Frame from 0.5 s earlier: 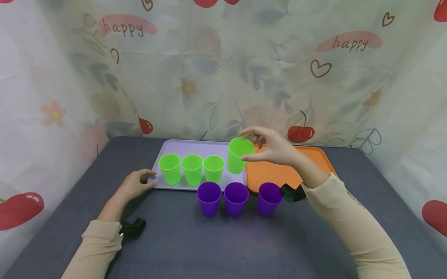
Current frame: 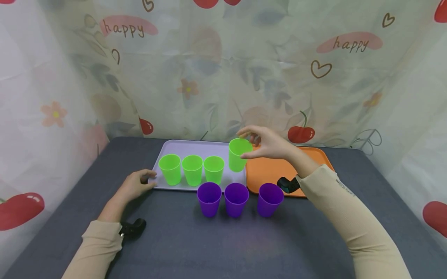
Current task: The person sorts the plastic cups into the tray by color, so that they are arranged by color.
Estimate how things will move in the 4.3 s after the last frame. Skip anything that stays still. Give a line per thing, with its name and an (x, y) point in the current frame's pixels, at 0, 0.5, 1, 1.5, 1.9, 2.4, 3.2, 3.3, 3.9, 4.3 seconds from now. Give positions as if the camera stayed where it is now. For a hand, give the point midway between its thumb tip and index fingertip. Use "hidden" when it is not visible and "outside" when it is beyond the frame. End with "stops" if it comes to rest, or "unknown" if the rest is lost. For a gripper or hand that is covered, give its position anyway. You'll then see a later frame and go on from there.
green plastic cup: (239, 154) (239, 159) (237, 167) (235, 169) stops
right hand: (239, 147) (237, 151) (234, 158) (233, 161) (233, 162) (248, 151) (319, 167) (322, 171) (328, 185) (328, 186)

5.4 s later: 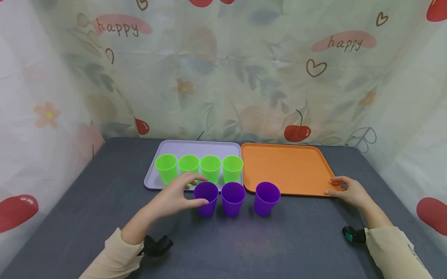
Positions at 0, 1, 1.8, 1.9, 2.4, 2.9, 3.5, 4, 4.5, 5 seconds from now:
purple plastic cup: (206, 198) (202, 191) (222, 157) (226, 156) (247, 154) (255, 158) (259, 167) stops
left hand: (209, 189) (208, 184) (225, 154) (229, 152) (249, 150) (257, 154) (262, 162) (261, 164) (246, 166) (236, 184)

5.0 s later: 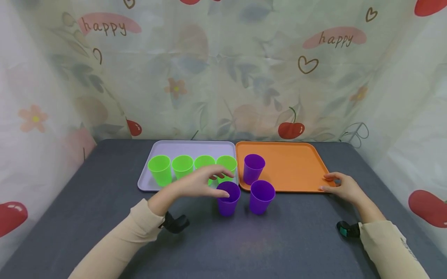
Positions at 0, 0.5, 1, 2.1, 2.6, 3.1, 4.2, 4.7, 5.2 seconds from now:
purple plastic cup: (228, 199) (228, 199) (228, 198) (227, 196) (228, 193) (228, 187) (242, 164) (252, 158) (263, 155)
left hand: (231, 184) (230, 189) (230, 191) (230, 187) (230, 185) (231, 179) (243, 160) (253, 154) (264, 152)

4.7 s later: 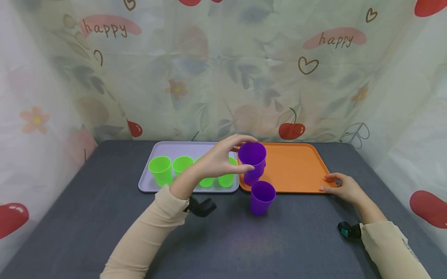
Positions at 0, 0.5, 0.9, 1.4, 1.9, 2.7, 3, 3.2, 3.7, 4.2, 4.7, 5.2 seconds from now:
purple plastic cup: (252, 159) (264, 156) (270, 156) (278, 159) (279, 162) (277, 167) stops
left hand: (254, 155) (264, 153) (270, 151) (278, 155) (280, 157) (279, 161) (278, 163) (278, 163) (279, 162) (272, 162) (262, 169) (262, 185)

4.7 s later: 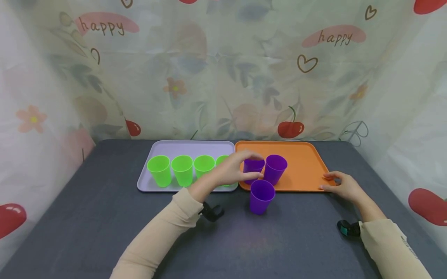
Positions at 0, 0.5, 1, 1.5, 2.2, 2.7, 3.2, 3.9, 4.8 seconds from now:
purple plastic cup: (261, 197) (261, 197) (261, 197) (262, 197) (262, 197) (262, 196) (264, 194) (268, 192) (277, 189)
left hand: (261, 168) (261, 184) (262, 190) (262, 190) (263, 190) (263, 190) (265, 188) (269, 186) (278, 183)

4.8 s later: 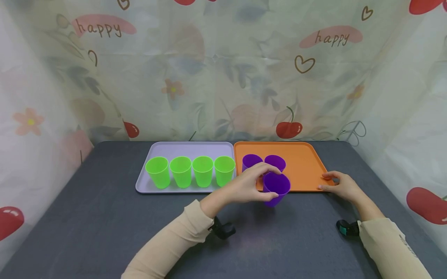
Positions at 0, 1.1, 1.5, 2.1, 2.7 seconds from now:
purple plastic cup: (275, 189) (290, 184) (296, 180) (299, 170) (300, 170)
left hand: (276, 184) (291, 178) (297, 176) (299, 167) (299, 167)

